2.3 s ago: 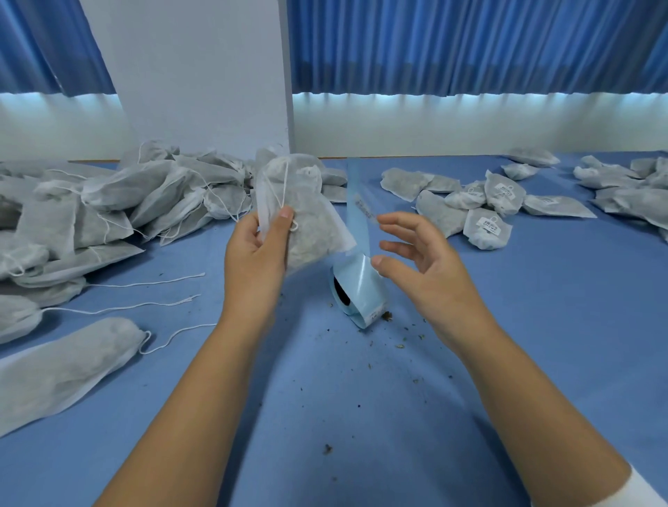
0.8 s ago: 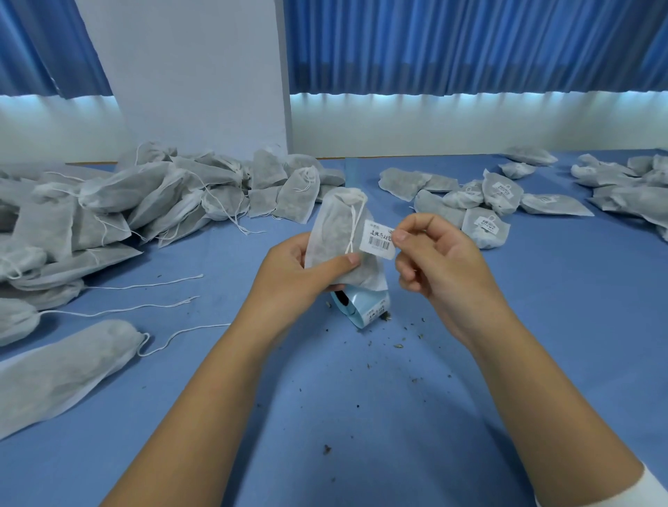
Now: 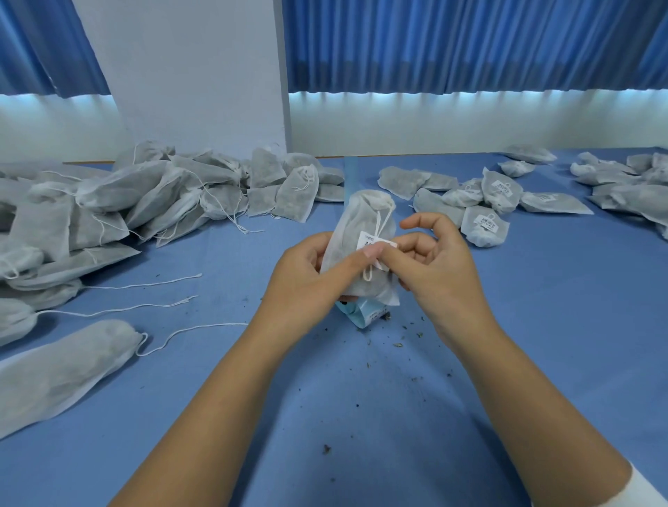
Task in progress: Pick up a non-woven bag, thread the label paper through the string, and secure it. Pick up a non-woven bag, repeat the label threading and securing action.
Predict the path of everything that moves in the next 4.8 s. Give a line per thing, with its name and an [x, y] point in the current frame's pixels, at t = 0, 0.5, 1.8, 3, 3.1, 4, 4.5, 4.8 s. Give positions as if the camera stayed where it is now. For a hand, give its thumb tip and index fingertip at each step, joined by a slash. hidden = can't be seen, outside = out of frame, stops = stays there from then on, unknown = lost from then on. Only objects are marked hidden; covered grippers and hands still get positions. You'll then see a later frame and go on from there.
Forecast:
white non-woven drawstring bag: [362, 243] [361, 248] [345, 234] [552, 216] stops
white barcode label: [374, 244] [365, 252] [352, 237] [553, 214] stops
white non-woven drawstring bag: hidden hidden hidden hidden hidden [222, 206] [245, 239] [242, 238]
white non-woven drawstring bag: hidden hidden hidden hidden hidden [160, 231] [190, 256] [190, 256]
left hand: [373, 250]/[369, 249] [346, 233]/[356, 250] [333, 230]/[341, 255] [247, 232]/[260, 232] [229, 240]/[242, 237] [227, 237]/[226, 255] [241, 280]/[250, 285] [238, 282]/[247, 279]
right hand: [372, 244]/[398, 224] [376, 237]/[379, 235] [373, 257]/[372, 253] [289, 218]/[288, 221] [264, 222]/[266, 227] [253, 272]/[247, 286] [279, 280]/[279, 295] [260, 282]/[270, 276]

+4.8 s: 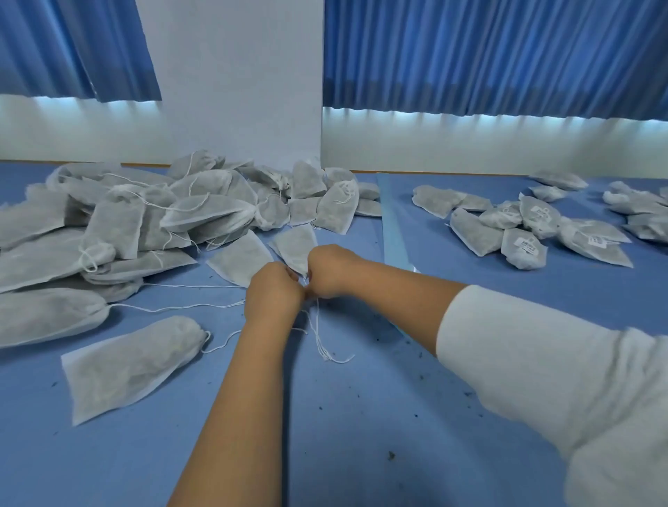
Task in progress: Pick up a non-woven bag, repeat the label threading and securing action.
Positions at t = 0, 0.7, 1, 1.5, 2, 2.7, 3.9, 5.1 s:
white non-woven drawstring bag: [295, 247] [314, 255] [336, 254] [348, 295] [342, 304] [354, 325] [363, 335] [358, 331]
left hand: [289, 289]/[297, 286] [322, 244]/[326, 244] [337, 227]/[341, 232] [373, 240]/[383, 253] [372, 236]/[387, 231] [377, 254]/[396, 266] [407, 273]/[411, 290] [391, 262]/[400, 274]
right hand: [312, 290]/[325, 284] [341, 236]/[338, 243] [369, 219]/[364, 231] [394, 219]/[390, 224] [382, 258]/[374, 262] [415, 248]/[417, 232] [413, 265]/[422, 260] [396, 276]/[415, 259]

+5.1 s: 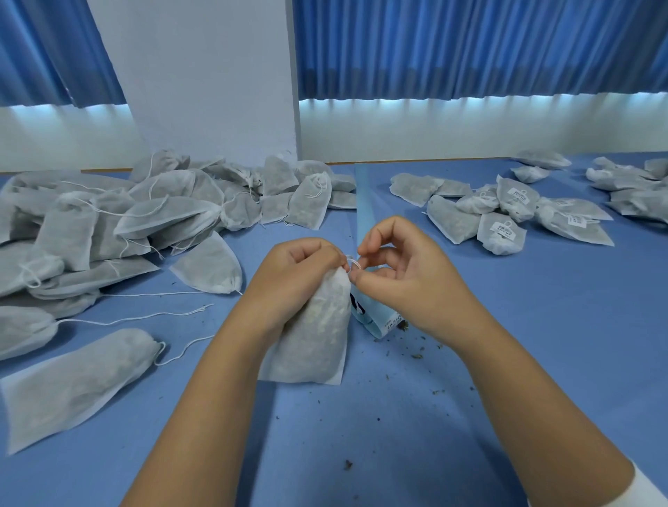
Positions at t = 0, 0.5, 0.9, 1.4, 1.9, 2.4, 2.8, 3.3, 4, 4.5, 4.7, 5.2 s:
white non-woven drawstring bag: [312, 333] [313, 336] [318, 342] [324, 340] [326, 342] [330, 334] [327, 335] [311, 350] [309, 355] [330, 344] [324, 331] [328, 279]
left hand: [342, 258]/[353, 270] [350, 263]/[354, 275] [350, 262]/[347, 274] [340, 253]/[335, 264] [342, 255]/[332, 265] [335, 247]/[334, 259] [339, 251]/[339, 265] [344, 263]/[364, 262] [363, 269]/[372, 276] [370, 250]/[382, 259] [356, 258]/[372, 260] [311, 227]/[316, 246]
right hand: [349, 273]/[366, 254] [353, 268]/[366, 264] [348, 272]/[370, 257] [363, 250]/[369, 239] [350, 251]/[356, 248] [347, 255]/[343, 249] [351, 255]/[344, 258] [364, 241]/[359, 250] [387, 229]/[383, 235] [411, 220]/[409, 224] [415, 210]/[410, 217] [366, 237]/[361, 241]

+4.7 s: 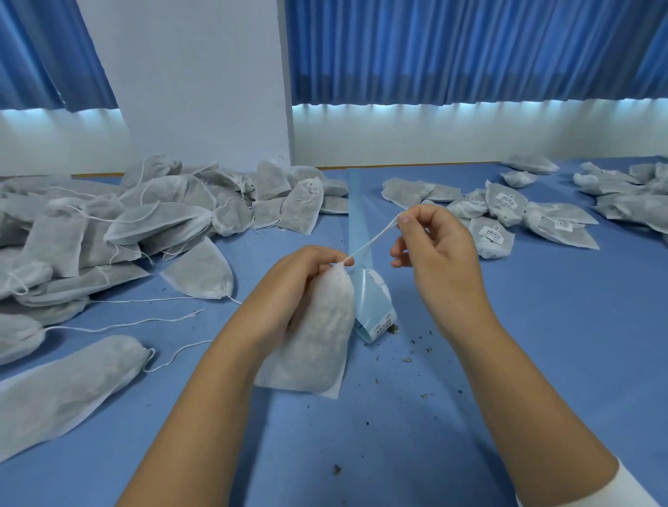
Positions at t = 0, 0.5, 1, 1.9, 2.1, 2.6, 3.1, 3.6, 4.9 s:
white non-woven drawstring bag: [313, 336] [317, 284] [314, 279] [299, 252] [313, 253] [332, 270] [331, 270] [332, 270] [338, 271]
white barcode label: hidden hidden hidden [365, 311] [367, 304] [365, 301] [367, 300] [367, 298] [379, 255]
light blue label roll: [374, 305] [374, 305] [374, 305] [364, 307] [366, 305] [366, 309] [366, 308] [366, 307] [384, 330]
left hand: [344, 263]/[360, 265] [301, 233]/[306, 251] [293, 231]/[313, 240] [285, 228]/[296, 229] [298, 231]/[313, 235] [321, 252]/[335, 259] [321, 251]/[334, 262] [322, 251]/[332, 263] [345, 249]/[333, 245]
right hand: [402, 216]/[398, 222] [354, 243]/[349, 247] [332, 269]/[328, 271] [361, 288]/[362, 269] [362, 281]/[360, 270] [377, 292]/[371, 277] [378, 290]/[370, 277] [380, 287]/[376, 286] [389, 261]/[393, 262]

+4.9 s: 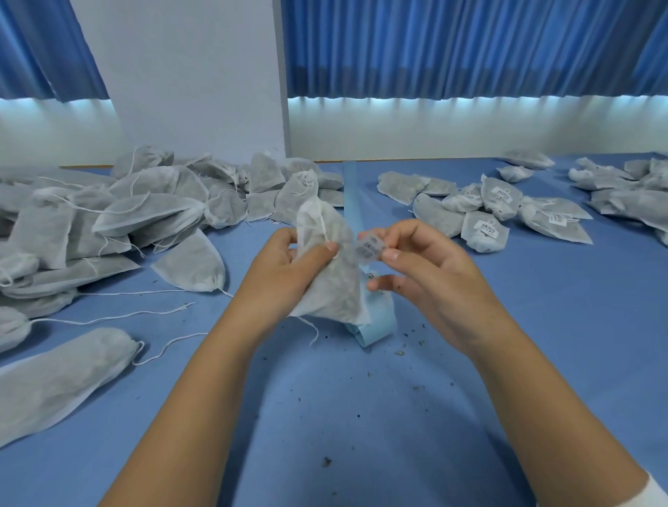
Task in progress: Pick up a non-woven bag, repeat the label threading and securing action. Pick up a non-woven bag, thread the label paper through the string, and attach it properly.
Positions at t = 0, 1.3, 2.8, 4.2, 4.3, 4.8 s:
white non-woven drawstring bag: [330, 263] [345, 291] [338, 261] [432, 178] stops
white barcode label: [371, 247] [362, 267] [333, 233] hidden hidden hidden
white non-woven drawstring bag: [191, 262] [191, 262] [191, 262] [190, 261] [202, 261] [309, 271]
left hand: [337, 241]/[326, 237] [365, 286]/[358, 266] [312, 230]/[327, 248] [235, 284]/[225, 298] [248, 281]/[242, 297] [328, 241]/[327, 249]
right hand: [381, 252]/[385, 253] [371, 252]/[385, 232] [365, 259]/[379, 242] [385, 256]/[374, 245] [384, 256]/[372, 245] [338, 269]/[340, 256]

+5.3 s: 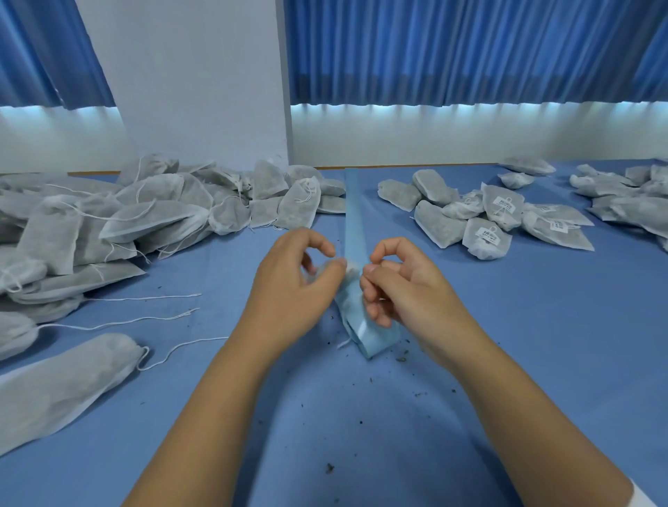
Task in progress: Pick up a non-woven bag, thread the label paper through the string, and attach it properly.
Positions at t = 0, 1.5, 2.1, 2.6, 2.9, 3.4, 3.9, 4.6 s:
white non-woven drawstring bag: hidden [295, 380] [316, 360] [316, 358] [314, 358] [312, 360] [314, 362] [322, 352]
left hand: [342, 256]/[337, 258] [362, 293]/[374, 311] [350, 269]/[362, 282] [359, 279]/[364, 287] [357, 278]/[365, 289] [356, 281]/[363, 293] [357, 278]/[366, 292] [349, 263]/[365, 271]
right hand: [366, 269]/[371, 266] [355, 274]/[352, 265] [357, 280]/[370, 267] [365, 275]/[376, 265] [365, 281]/[371, 267] [361, 279]/[371, 274] [358, 288]/[380, 271] [358, 274]/[355, 269]

